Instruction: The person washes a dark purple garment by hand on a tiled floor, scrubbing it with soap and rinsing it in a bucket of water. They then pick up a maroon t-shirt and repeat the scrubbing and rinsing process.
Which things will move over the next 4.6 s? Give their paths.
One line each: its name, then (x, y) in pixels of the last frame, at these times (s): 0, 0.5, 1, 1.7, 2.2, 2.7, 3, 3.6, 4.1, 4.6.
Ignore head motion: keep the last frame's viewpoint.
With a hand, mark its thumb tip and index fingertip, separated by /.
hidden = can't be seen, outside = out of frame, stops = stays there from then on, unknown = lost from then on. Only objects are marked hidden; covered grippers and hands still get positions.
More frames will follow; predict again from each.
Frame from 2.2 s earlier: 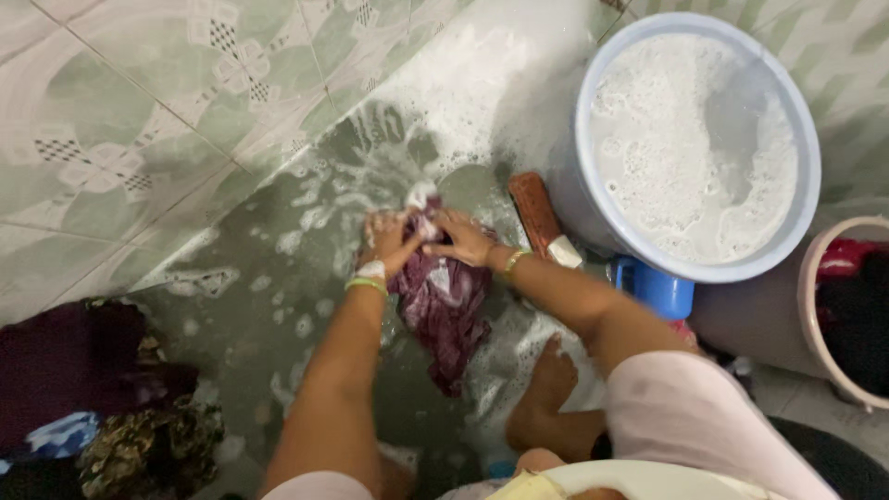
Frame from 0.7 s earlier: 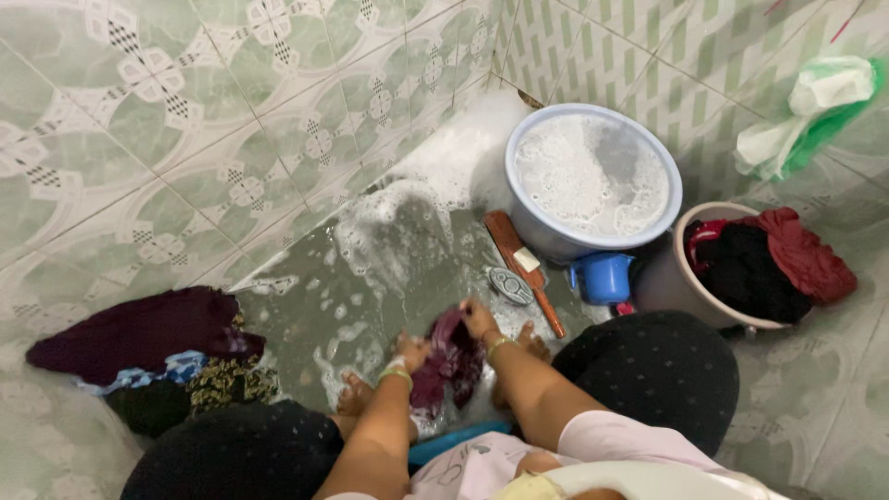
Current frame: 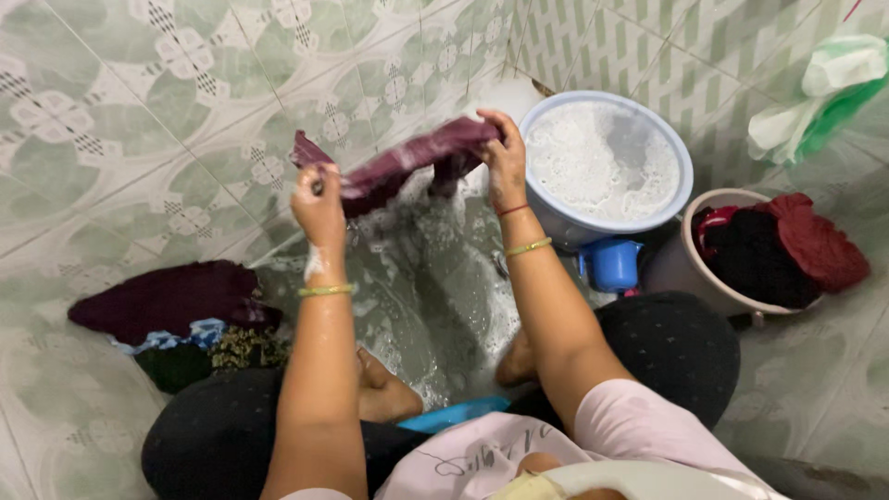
maroon t-shirt: (410, 160) (408, 246) (408, 241) (407, 233) (406, 227) (417, 241) (413, 257) (416, 267) (419, 282) (433, 283)
left hand: (333, 174)/(331, 179) (416, 341)/(412, 336) (416, 325)/(414, 325) (423, 286)/(422, 285) (387, 254)/(387, 252) (440, 294)/(441, 286) (424, 317)/(426, 303) (433, 299)/(428, 283) (415, 295)/(403, 286) (436, 300)/(428, 290)
right hand: (488, 149)/(483, 121) (480, 299)/(478, 298) (445, 322)/(441, 314) (437, 307)/(442, 287) (473, 306)/(483, 306) (443, 272)/(442, 270) (428, 272)/(426, 269) (435, 264)/(432, 260) (444, 266)/(441, 263) (446, 259)/(443, 256)

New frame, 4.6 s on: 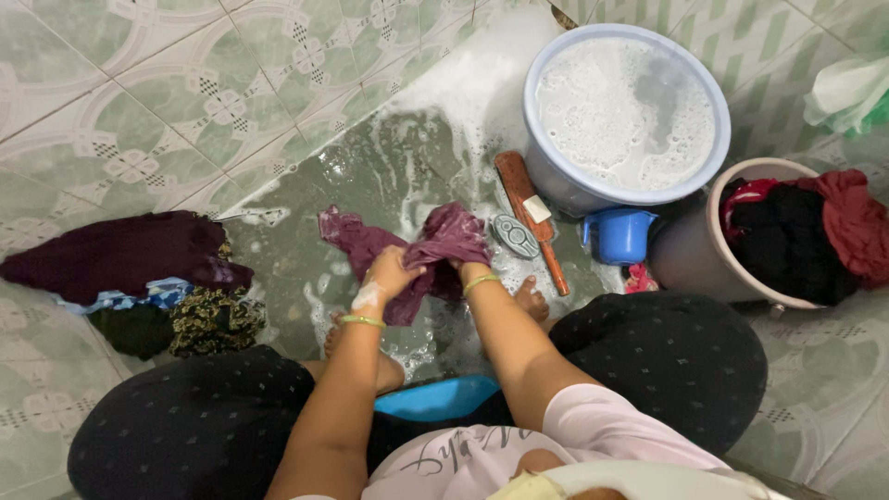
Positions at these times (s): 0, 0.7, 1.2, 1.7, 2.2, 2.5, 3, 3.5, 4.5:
maroon t-shirt: (421, 250) (430, 257) (418, 245) (405, 225) (403, 240) (400, 245) (400, 233) (410, 245) (408, 239)
left hand: (422, 273)/(415, 259) (451, 279)/(449, 273) (370, 236)/(355, 236) (421, 271)/(403, 261) (321, 231)/(321, 228) (364, 245)/(353, 232) (407, 278)/(402, 251) (387, 226)/(379, 217) (406, 248)/(402, 237)
right hand: (439, 224)/(435, 219) (435, 229)/(430, 223) (462, 150)/(468, 136) (419, 266)/(432, 259) (453, 215)/(448, 214) (440, 225)/(443, 213) (411, 267)/(415, 260) (408, 234)/(411, 229) (422, 227)/(414, 226)

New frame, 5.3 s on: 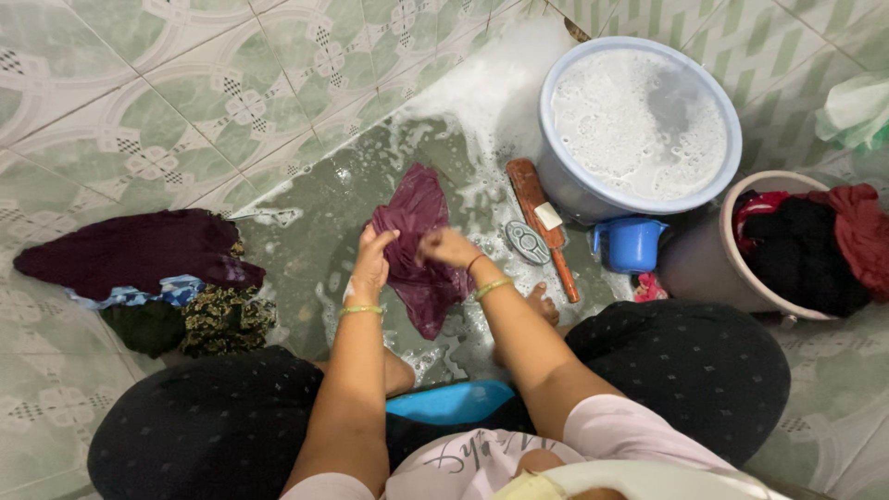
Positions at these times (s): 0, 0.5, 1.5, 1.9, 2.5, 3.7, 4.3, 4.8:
maroon t-shirt: (418, 247) (423, 241) (526, 140) (522, 180) (443, 97) (423, 164) (418, 168) (417, 167)
white soap bar: (547, 215) (547, 215) (547, 215) (547, 215) (547, 215) (430, 238) (425, 248) (416, 241)
left hand: (398, 229)/(394, 212) (389, 202)/(395, 215) (408, 250)/(402, 217) (347, 203)/(357, 209) (304, 74)/(298, 74) (431, 298)/(408, 269) (430, 301)/(408, 274) (435, 310)/(419, 285)
right hand: (422, 249)/(421, 254) (452, 211)/(431, 212) (694, 26)/(633, 77) (742, 39)/(686, 48) (591, 205)/(585, 192) (440, 224)/(436, 197) (519, 154)/(518, 140) (426, 183)/(424, 176)

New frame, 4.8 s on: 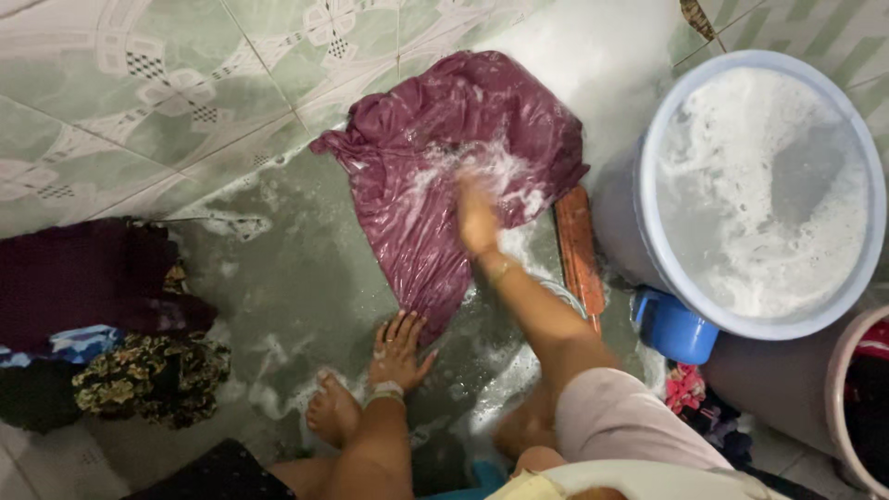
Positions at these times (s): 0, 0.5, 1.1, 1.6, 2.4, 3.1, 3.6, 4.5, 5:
maroon t-shirt: (447, 167) (449, 173) (444, 169) (447, 168) (458, 167) (472, 195) (459, 229) (454, 248) (452, 239)
white soap bar: (428, 269) (419, 261) (446, 241) (455, 212) (431, 236) (521, 215) (442, 243) (403, 216) (395, 226)
left hand: (433, 354)/(420, 318) (426, 351)/(417, 317) (422, 351)/(413, 320) (422, 352)/(415, 321) (428, 352)/(419, 319) (520, 361)/(506, 342) (438, 345)/(454, 301) (427, 372)/(445, 327) (425, 371)/(444, 326)
right hand: (457, 199)/(455, 186) (424, 253)/(420, 229) (434, 259)/(438, 220) (437, 232)/(450, 209) (423, 258)/(433, 214) (535, 189)/(529, 186) (450, 228)/(449, 220) (416, 208)/(414, 207) (398, 227)/(389, 206)

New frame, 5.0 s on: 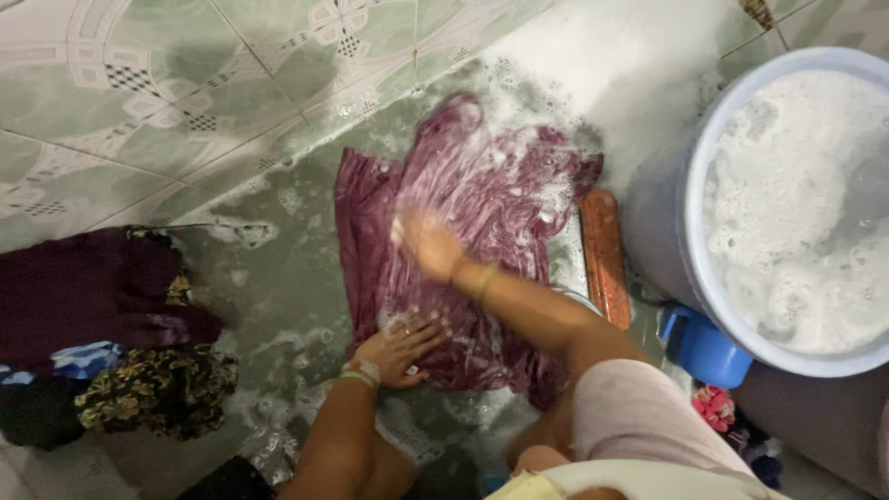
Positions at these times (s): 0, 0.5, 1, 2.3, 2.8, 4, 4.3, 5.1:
maroon t-shirt: (458, 243) (451, 242) (459, 235) (466, 238) (476, 252) (495, 171) (486, 179) (452, 180)
white soap bar: (399, 229) (444, 253) (373, 284) (354, 267) (505, 245) (612, 275) stops
grey oval scrub brush: (578, 299) (578, 299) (578, 299) (578, 299) (578, 299) (569, 291) (565, 293) (487, 220)
left hand: (426, 378)/(447, 333) (423, 374)/(443, 330) (424, 370)/(438, 326) (428, 361)/(433, 320) (433, 360)/(445, 318) (482, 183)/(472, 141) (472, 299)/(466, 255) (419, 391)/(441, 348)
right hand: (401, 231)/(393, 210) (470, 252)/(457, 228) (380, 270)/(357, 234) (358, 276)/(350, 257) (494, 264)/(497, 262) (557, 284)/(585, 275) (555, 283)/(584, 273) (471, 229)/(486, 194)

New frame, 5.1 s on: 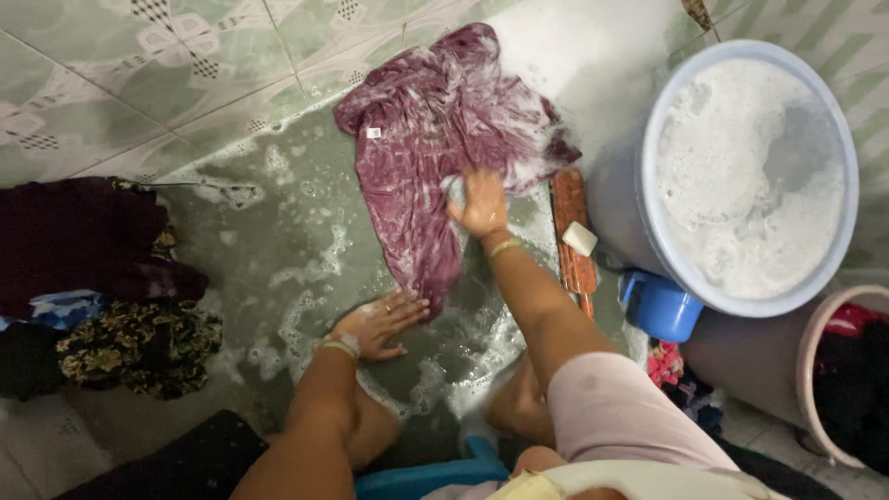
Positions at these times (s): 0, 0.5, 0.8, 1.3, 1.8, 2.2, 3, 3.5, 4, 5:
maroon t-shirt: (438, 146) (441, 147) (446, 145) (440, 144) (451, 123) (464, 120) (466, 164) (467, 192) (451, 232) (434, 227)
grey oval scrub brush: (467, 192) (469, 175) (427, 262) (484, 146) (480, 129) (525, 198) (523, 210) (524, 211) (523, 210) (493, 131)
left hand: (406, 351)/(428, 308) (403, 354)/(425, 306) (401, 357)/(421, 311) (402, 353)/(423, 309) (398, 344)/(410, 297) (406, 320)/(413, 288) (461, 268)/(462, 250) (451, 304)/(452, 272) (432, 368)/(456, 334) (423, 364)/(450, 345)
right hand: (455, 196)/(469, 162) (434, 210)/(428, 191) (433, 219)/(422, 193) (427, 210)/(423, 185) (455, 126)/(461, 102) (505, 207)/(522, 187) (510, 212)/(527, 185) (509, 212)/(528, 186) (506, 207)/(522, 180) (458, 153)/(466, 158)

